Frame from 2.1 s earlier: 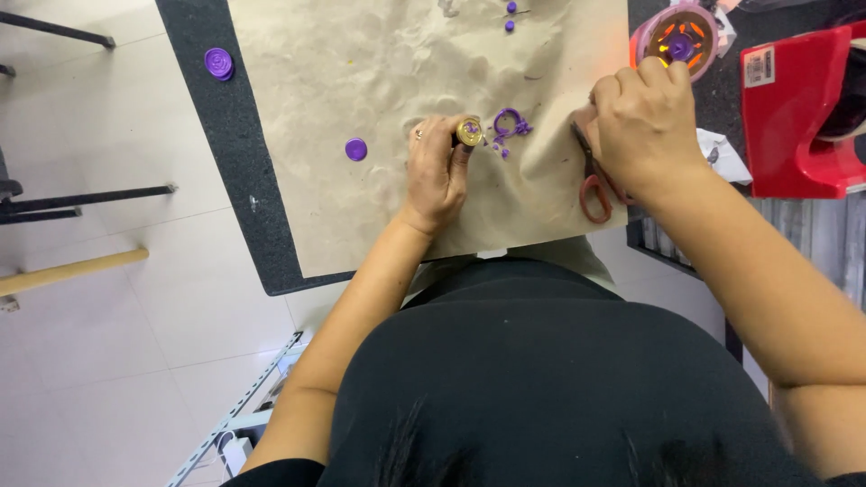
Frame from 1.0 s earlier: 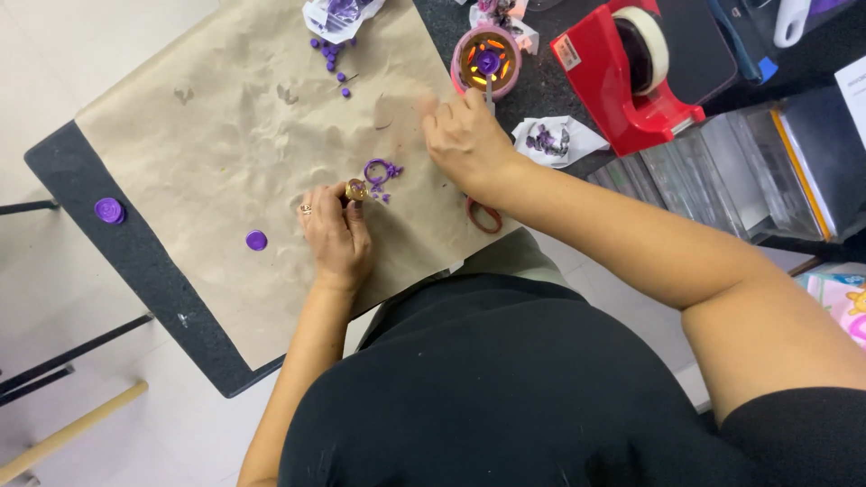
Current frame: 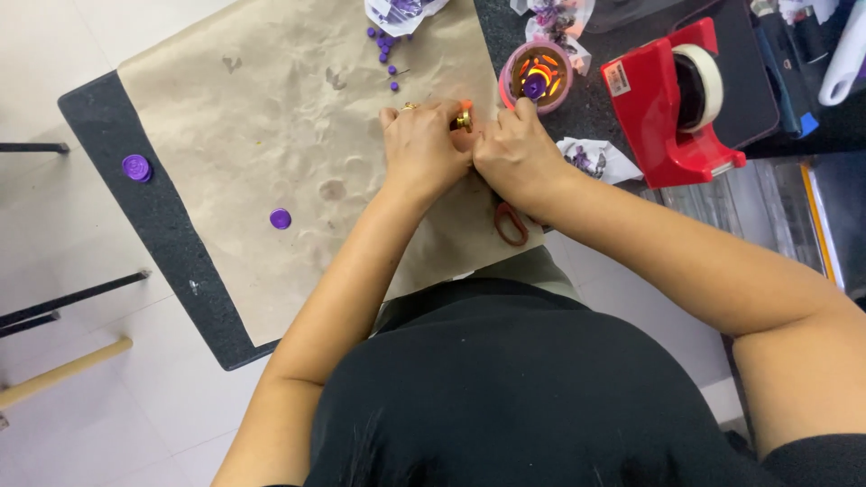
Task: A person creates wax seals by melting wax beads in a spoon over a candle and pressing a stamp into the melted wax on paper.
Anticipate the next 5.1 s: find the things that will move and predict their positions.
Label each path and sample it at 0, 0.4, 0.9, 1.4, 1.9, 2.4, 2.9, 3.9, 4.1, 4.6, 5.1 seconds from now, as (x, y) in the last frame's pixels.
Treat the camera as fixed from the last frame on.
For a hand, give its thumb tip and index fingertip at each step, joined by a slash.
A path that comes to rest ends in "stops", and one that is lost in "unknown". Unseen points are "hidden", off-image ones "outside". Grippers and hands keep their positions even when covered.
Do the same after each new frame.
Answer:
brass wax stamp with wooden handle: (457, 120) (458, 120) (444, 132) (414, 166) (405, 176) (403, 186) (409, 191) (437, 213) (451, 230) (444, 236) (432, 244)
metal wax melting spoon: (530, 96) (533, 95) (535, 100) (537, 116) stops
thin cotton swab: hidden hidden hidden (463, 182) (455, 192) (453, 201) (459, 203) (458, 209) (467, 220) (470, 238) (469, 246)
left hand: (465, 141)/(463, 122) (464, 138)/(460, 124) (467, 147)/(463, 113) (455, 158)/(454, 160) (447, 168)/(445, 173) (445, 177)/(444, 182) (451, 180)/(450, 179) (444, 214)/(445, 210) (447, 230)/(451, 225) (447, 248)/(457, 254) (463, 246)/(456, 260)
right hand: (493, 137)/(492, 144) (486, 130)/(486, 138) (479, 134)/(485, 141) (543, 157)/(563, 144) (543, 142)/(566, 128) (540, 139)/(565, 130) (549, 139)/(574, 132) (469, 208)/(462, 222) (471, 216)/(480, 232) (487, 229)/(488, 246) (476, 230)/(480, 259)

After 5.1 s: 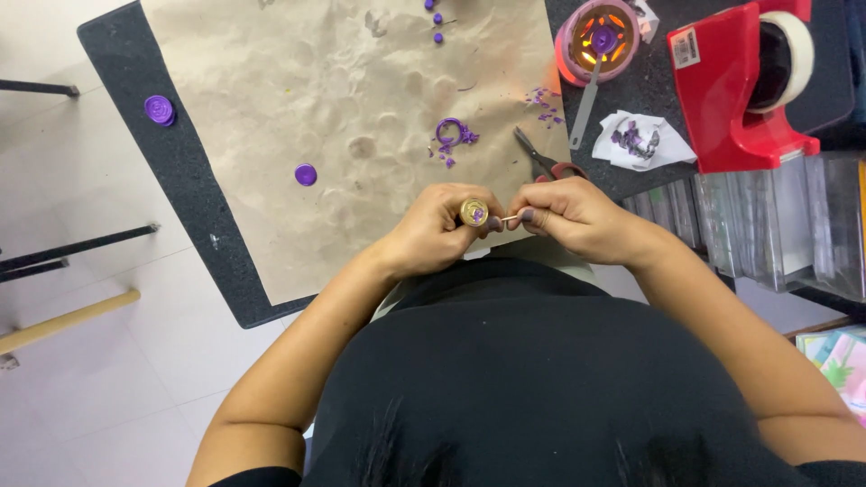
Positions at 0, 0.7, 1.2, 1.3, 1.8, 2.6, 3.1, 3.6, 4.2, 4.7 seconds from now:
brass wax stamp with wooden handle: (471, 212) (493, 141) (518, 136) (532, 147) (529, 154) (447, 201) stops
thin cotton swab: (509, 218) (557, 204) (552, 195) (558, 198) (567, 202) (465, 198) (461, 191) (461, 196) (462, 197) (470, 192)
left hand: (504, 218)/(495, 231) (491, 147)/(488, 148) (525, 152)/(522, 147) (536, 162)/(533, 157) (539, 163)/(540, 155) (460, 205)/(455, 206) stops
right hand: (519, 202)/(519, 234) (560, 202)/(551, 203) (559, 199)/(545, 193) (566, 201)/(554, 193) (578, 207)/(567, 200) (472, 197)/(464, 195) (463, 192)/(455, 191) (463, 196)/(454, 194) (465, 198)/(456, 195) (462, 187)/(453, 185)

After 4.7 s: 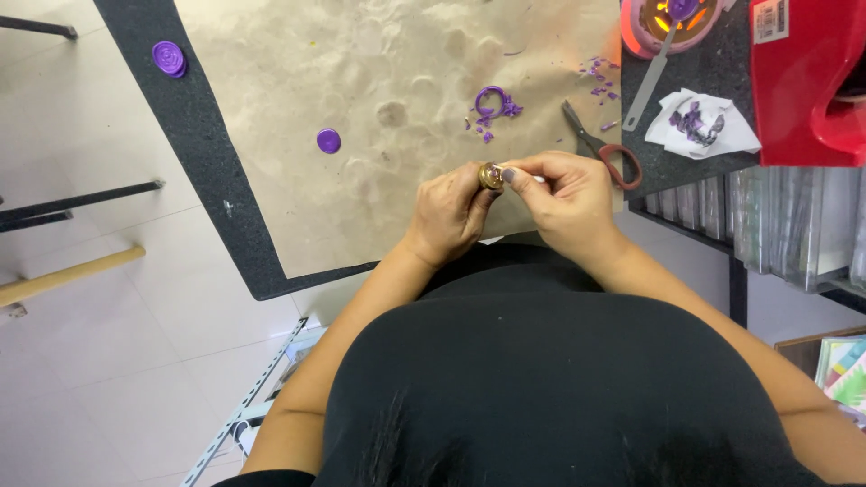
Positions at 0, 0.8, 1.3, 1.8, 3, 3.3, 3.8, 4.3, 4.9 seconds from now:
right hand: (507, 167)/(497, 164) (504, 168)/(496, 166) (507, 173)/(495, 170) (507, 170)/(497, 165) (524, 166)/(513, 158) (520, 167)/(506, 164) (525, 165)/(513, 174) (532, 166)/(518, 181) (531, 167)/(516, 179)

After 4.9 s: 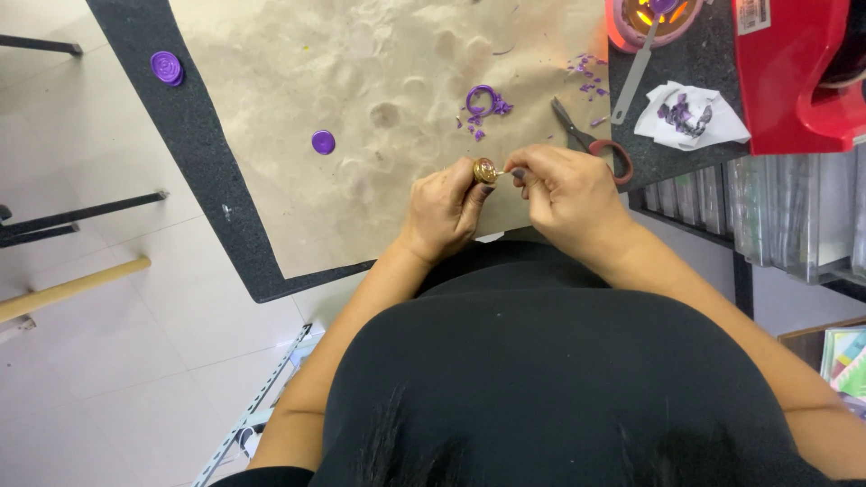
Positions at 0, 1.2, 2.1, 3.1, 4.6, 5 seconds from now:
brass wax stamp with wooden handle: (483, 172) (483, 171) (482, 171) (486, 151) (482, 145) (479, 147)
left hand: (495, 181)/(478, 189) (491, 181)/(478, 185) (492, 180)/(479, 184) (492, 161)/(492, 162) (493, 145)/(497, 129) (487, 151)/(495, 137)
right hand: (520, 160)/(506, 173) (511, 166)/(501, 165) (508, 179)/(497, 176) (491, 127)/(487, 134) (481, 133)/(484, 122) (484, 140)/(483, 129)

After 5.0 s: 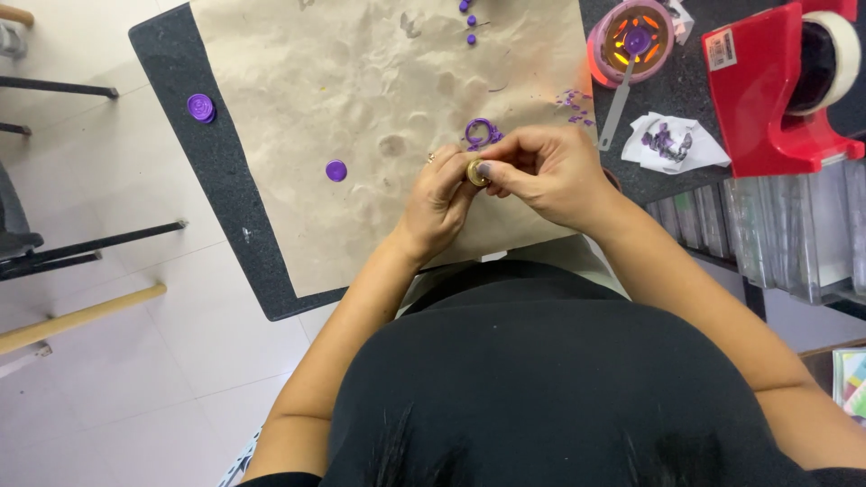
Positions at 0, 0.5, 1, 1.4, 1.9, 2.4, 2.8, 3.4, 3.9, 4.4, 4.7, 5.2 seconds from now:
brass wax stamp with wooden handle: (476, 173) (485, 177) (484, 191) (459, 165) (403, 179) (308, 166) (315, 177) (315, 177) (316, 177) (313, 179) (315, 162) (314, 174)
left hand: (483, 176)/(490, 164) (493, 181)/(499, 174) (493, 193)/(495, 201) (468, 165)/(476, 168) (393, 169)/(434, 183) (302, 246)/(260, 246) stops
right hand: (481, 167)/(480, 157) (481, 148)/(486, 154) (491, 164)/(482, 164) (504, 165)/(473, 133) (417, 202)/(403, 186) (310, 172)/(300, 162) (316, 181)/(314, 172) (315, 179)/(315, 176) (315, 179)/(317, 176) (313, 181)/(313, 176) (315, 167)/(312, 153) (317, 176)/(309, 172)

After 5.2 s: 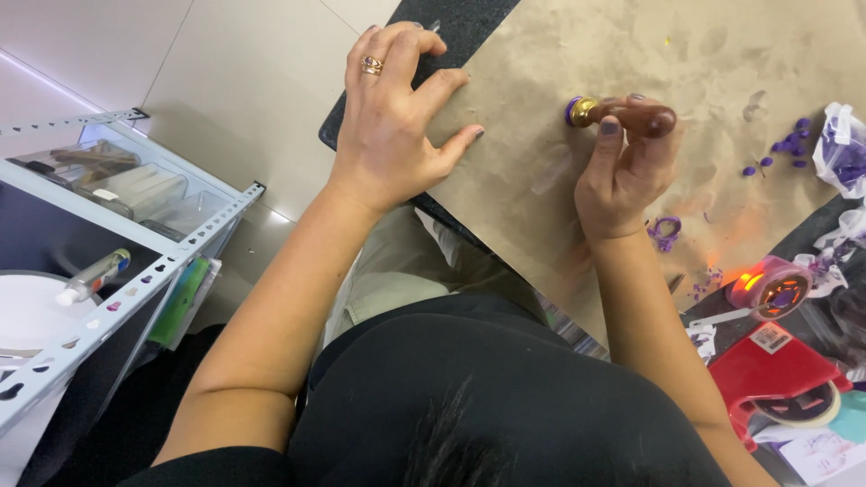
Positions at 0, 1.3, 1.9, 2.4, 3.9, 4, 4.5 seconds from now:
left hand: (480, 127)/(455, 85) (479, 127)/(455, 85) (479, 127)/(453, 87) (480, 127)/(454, 87) (480, 126)/(456, 85) (479, 127)/(457, 86) (493, 109)/(478, 81)
right hand: (619, 121)/(624, 108) (613, 118)/(615, 111) (610, 120)/(616, 115) (607, 118)/(616, 118) (601, 119)/(618, 116) (600, 119)/(615, 118) (624, 127)/(720, 98)

